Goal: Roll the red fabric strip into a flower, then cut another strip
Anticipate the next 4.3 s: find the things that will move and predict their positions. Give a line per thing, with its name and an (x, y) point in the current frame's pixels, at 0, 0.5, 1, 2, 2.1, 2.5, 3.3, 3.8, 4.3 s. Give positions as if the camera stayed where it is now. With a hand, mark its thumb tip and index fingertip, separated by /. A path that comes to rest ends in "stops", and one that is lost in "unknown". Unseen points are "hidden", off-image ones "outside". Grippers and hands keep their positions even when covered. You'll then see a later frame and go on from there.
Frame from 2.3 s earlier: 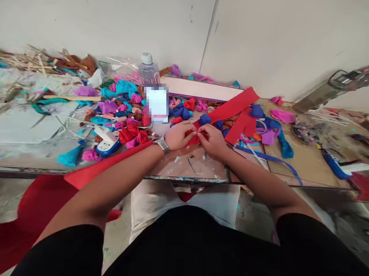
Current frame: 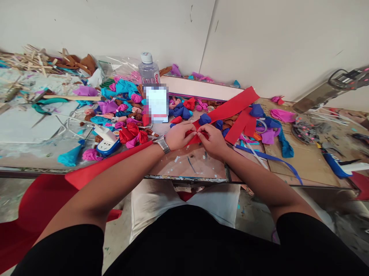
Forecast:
left hand: (197, 133)/(195, 135) (197, 133)/(195, 135) (197, 134)/(195, 135) (196, 135)/(194, 136) (196, 135)/(195, 136) (196, 136)/(195, 137) (194, 135)/(194, 135) (193, 135)/(192, 136) (190, 136)/(192, 138)

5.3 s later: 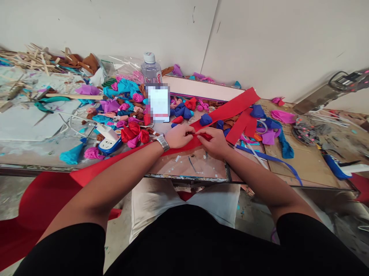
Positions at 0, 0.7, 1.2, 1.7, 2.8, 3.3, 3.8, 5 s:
left hand: (191, 136)/(194, 139) (191, 136)/(194, 138) (195, 134)/(193, 137) stops

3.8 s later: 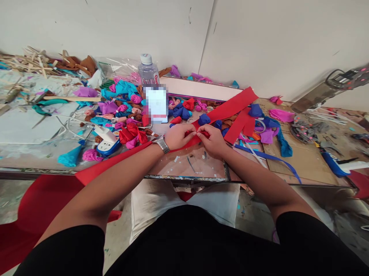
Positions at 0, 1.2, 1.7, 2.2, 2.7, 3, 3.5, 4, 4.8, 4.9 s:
left hand: (196, 133)/(195, 136) (195, 135)/(193, 137) (193, 136)/(191, 138) (194, 137)/(193, 139) (190, 137)/(192, 140) (189, 136)/(193, 137) (187, 135)/(193, 136) (188, 135)/(192, 137) (194, 134)/(191, 137) (194, 134)/(191, 138)

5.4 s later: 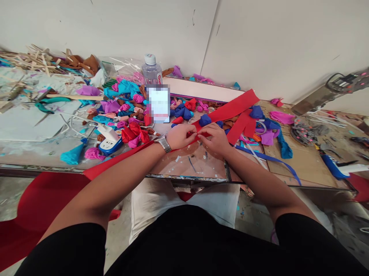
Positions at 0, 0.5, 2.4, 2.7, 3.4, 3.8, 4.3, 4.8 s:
left hand: (197, 135)/(194, 137) (197, 135)/(195, 137) (196, 136)/(193, 138) (197, 138)/(193, 139) (195, 137)/(192, 140) (194, 138)/(192, 140) (193, 140)/(192, 141) (193, 140)/(190, 143)

